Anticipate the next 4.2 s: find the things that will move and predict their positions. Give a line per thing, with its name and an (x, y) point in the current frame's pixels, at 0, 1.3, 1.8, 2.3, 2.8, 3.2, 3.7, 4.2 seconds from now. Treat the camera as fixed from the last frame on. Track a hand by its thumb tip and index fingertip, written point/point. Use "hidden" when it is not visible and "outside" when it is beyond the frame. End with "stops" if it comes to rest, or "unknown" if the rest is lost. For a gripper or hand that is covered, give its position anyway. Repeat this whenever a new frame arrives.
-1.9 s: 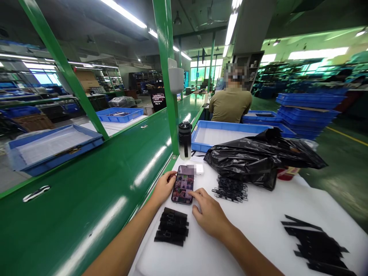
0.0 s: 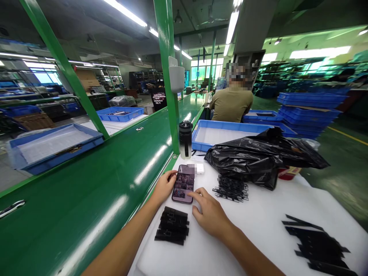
right hand: (196, 206)/(186, 192) (195, 205)/(189, 185) (197, 206)/(187, 196) (197, 206)/(188, 189) (195, 205)/(190, 185) (197, 206)/(187, 195) (195, 206)/(187, 194) (196, 206)/(190, 198)

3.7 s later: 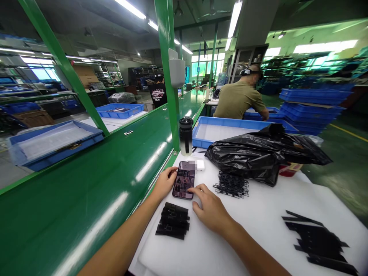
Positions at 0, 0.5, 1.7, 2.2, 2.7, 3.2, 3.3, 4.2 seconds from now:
right hand: (196, 202)/(188, 190) (196, 202)/(190, 194) (195, 200)/(190, 180) (195, 201)/(190, 184) (195, 201)/(187, 189) (195, 200)/(192, 180) (195, 201)/(191, 180) (193, 204)/(187, 188)

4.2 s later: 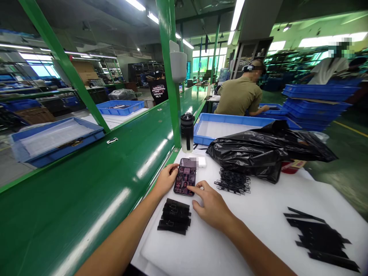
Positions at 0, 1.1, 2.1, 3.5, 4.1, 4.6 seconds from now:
left hand: (178, 168)/(181, 165) (178, 168)/(181, 165) (178, 168)/(181, 165) (180, 164)/(183, 156) (179, 166)/(184, 158) (177, 165)/(181, 156)
right hand: (195, 200)/(188, 184) (197, 196)/(192, 178) (196, 196)/(191, 181) (198, 193)/(193, 181) stops

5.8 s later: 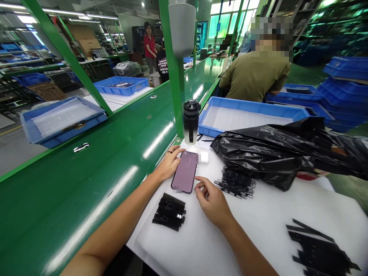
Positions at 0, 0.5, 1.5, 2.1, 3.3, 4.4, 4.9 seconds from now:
left hand: (180, 158)/(186, 150) (185, 157)/(193, 151) (184, 154)/(191, 149) (171, 185)/(180, 173) (175, 171)/(180, 159) (172, 172)/(181, 162) (173, 182)/(181, 176)

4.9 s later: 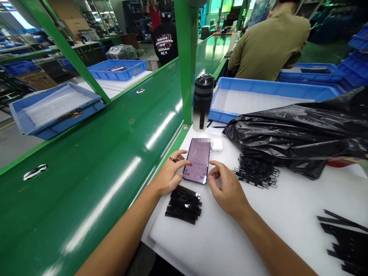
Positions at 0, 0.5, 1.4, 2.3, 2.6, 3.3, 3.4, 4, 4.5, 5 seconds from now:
left hand: (185, 173)/(193, 166) (184, 170)/(192, 161) (184, 169)/(191, 155) (184, 168)/(192, 157) (184, 168)/(191, 156) (184, 168)/(192, 156) (184, 168)/(192, 156) (183, 168)/(191, 159) (183, 167)/(190, 159) (181, 167)/(191, 163)
right hand: (211, 176)/(208, 164) (212, 177)/(208, 165) (211, 177)/(208, 164) (210, 178)/(205, 167) (209, 178)/(202, 168) (208, 178)/(202, 167) (205, 179)/(200, 166) (204, 180)/(200, 165) (211, 176)/(207, 163) (213, 176)/(207, 163)

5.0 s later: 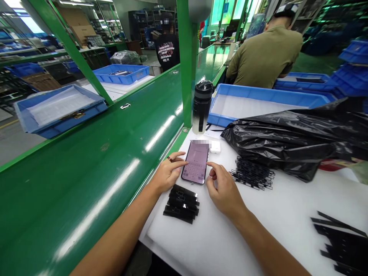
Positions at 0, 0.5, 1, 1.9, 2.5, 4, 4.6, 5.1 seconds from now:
left hand: (180, 167)/(189, 164) (182, 167)/(189, 158) (182, 166)/(190, 158) (182, 166)/(189, 157) (182, 166)/(189, 155) (189, 146)/(191, 137) (199, 139)/(195, 139) (197, 139)/(195, 142)
right hand: (211, 177)/(206, 164) (212, 181)/(203, 174) (213, 182)/(203, 177) (213, 182)/(205, 172) (213, 181)/(205, 172) (214, 179)/(206, 170) (214, 179)/(207, 169) (213, 180)/(203, 172)

